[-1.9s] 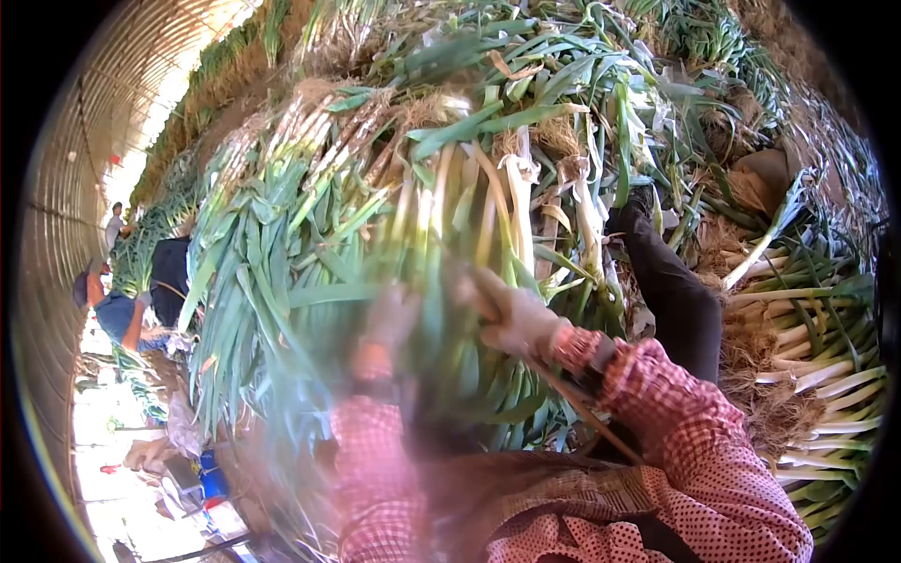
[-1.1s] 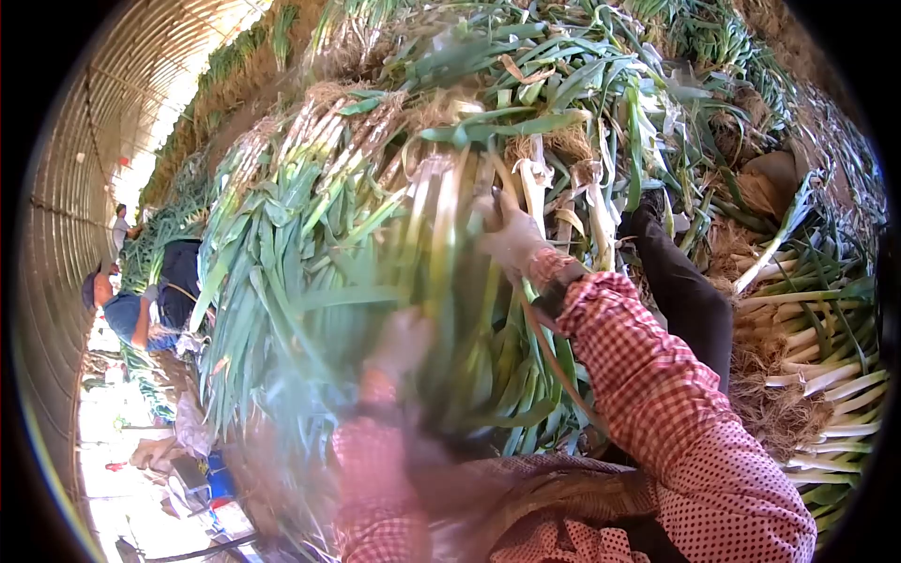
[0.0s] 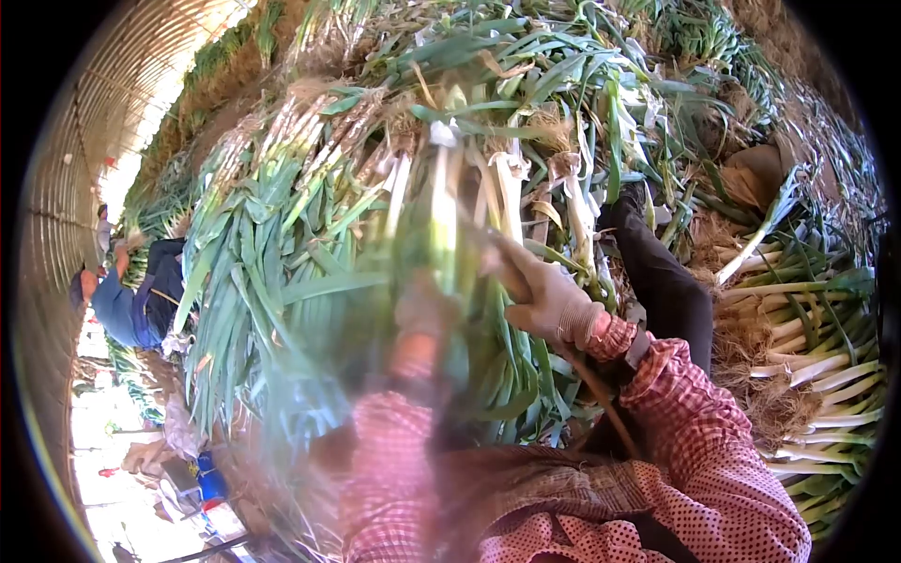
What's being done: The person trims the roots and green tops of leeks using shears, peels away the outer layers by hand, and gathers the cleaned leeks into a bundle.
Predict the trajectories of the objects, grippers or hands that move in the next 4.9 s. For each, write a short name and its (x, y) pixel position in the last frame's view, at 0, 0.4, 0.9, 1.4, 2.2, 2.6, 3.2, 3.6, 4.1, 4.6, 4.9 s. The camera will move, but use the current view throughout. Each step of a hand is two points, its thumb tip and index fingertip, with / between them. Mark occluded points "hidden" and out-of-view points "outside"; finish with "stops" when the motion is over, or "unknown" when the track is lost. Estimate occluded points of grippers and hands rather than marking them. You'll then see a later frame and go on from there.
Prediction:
air nozzle tool with hose: (504, 270) (468, 272) (428, 184) (506, 249) (533, 262) (544, 255) (570, 249) (575, 255) (432, 242) (426, 222) (420, 239)
small bunch of leeks: (436, 246) (452, 266) (410, 237) (430, 249) (480, 248) (488, 234) (488, 234) (476, 254) (499, 249) stops
pair of thin leeks: hidden hidden hidden hidden hidden hidden hidden hidden (389, 213) (396, 223) (359, 214)
loose green leek leaves: hidden hidden hidden hidden (446, 237) (400, 240) (379, 100) stops
left hand: (454, 295)/(422, 276) (483, 311)/(464, 293) (393, 248)/(386, 245) (429, 261)/(403, 256) (469, 253)/(463, 269) (422, 245)/(409, 257) (465, 193)/(427, 163) (485, 272)/(452, 255) (410, 240)/(402, 232) (401, 252)/(393, 246) (351, 231)/(344, 220)
right hand: (517, 305)/(510, 233) (489, 313)/(468, 263) (430, 207)/(434, 181) (516, 296)/(501, 229) (560, 295)/(534, 240) (567, 299)/(543, 240) (578, 286)/(570, 220) (584, 291)/(585, 225) (459, 271)/(442, 224) (445, 255)/(446, 202) (447, 273)/(442, 219)

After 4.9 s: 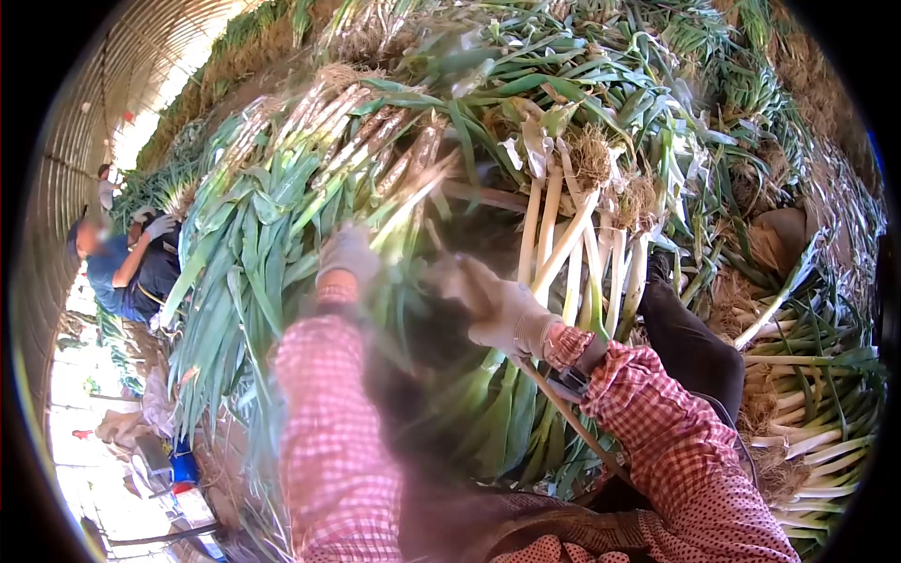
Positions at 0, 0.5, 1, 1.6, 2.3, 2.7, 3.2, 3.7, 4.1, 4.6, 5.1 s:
air nozzle tool with hose: (453, 277) (468, 276) (461, 264) (474, 323) (450, 242) (528, 252) (631, 318) (598, 322) (578, 325) (557, 327) (445, 223)
pair of thin leeks: (383, 232) (428, 276) (424, 272) (421, 285) (430, 290) (400, 297) (470, 500) outside outside hidden hidden
thick leek: hidden hidden hidden hidden hidden hidden hidden hidden hidden (346, 328) (390, 246)
left hand: (371, 250)/(364, 235) (432, 304)/(418, 292) (439, 285)/(419, 288) (435, 293)/(412, 287) (434, 318)/(417, 303) (408, 330)/(393, 322) outside/(403, 519) outside outside (263, 461)/(250, 446) (412, 266)/(388, 260)
right hand: (481, 322)/(480, 257) (480, 325)/(488, 262) (466, 303)/(473, 245) (486, 368)/(485, 298) (451, 269)/(465, 225) (527, 306)/(529, 246) (628, 275)/(652, 218) (623, 284)/(636, 244) (547, 350)/(539, 294) (556, 372)/(555, 301) (454, 258)/(453, 213)

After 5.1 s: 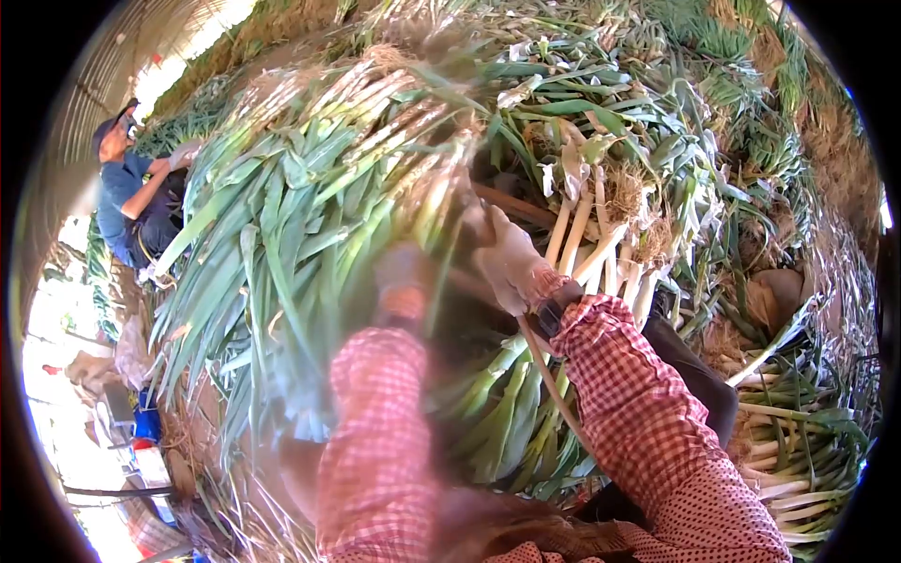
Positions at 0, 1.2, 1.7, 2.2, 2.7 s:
air nozzle tool with hose: (480, 225) (532, 267) (521, 287) (512, 248) (546, 231)
thick leek: (420, 236) (472, 259) (470, 282) (471, 302) (491, 318)
left hand: (434, 261)/(410, 250) (461, 290)/(459, 281) (459, 293)/(459, 302) (464, 309)/(467, 319) (474, 313)/(458, 316)
right hand: (484, 261)/(489, 217) (531, 311)/(543, 260) (529, 335)/(534, 275) (518, 288)/(525, 240) (531, 269)/(543, 226)

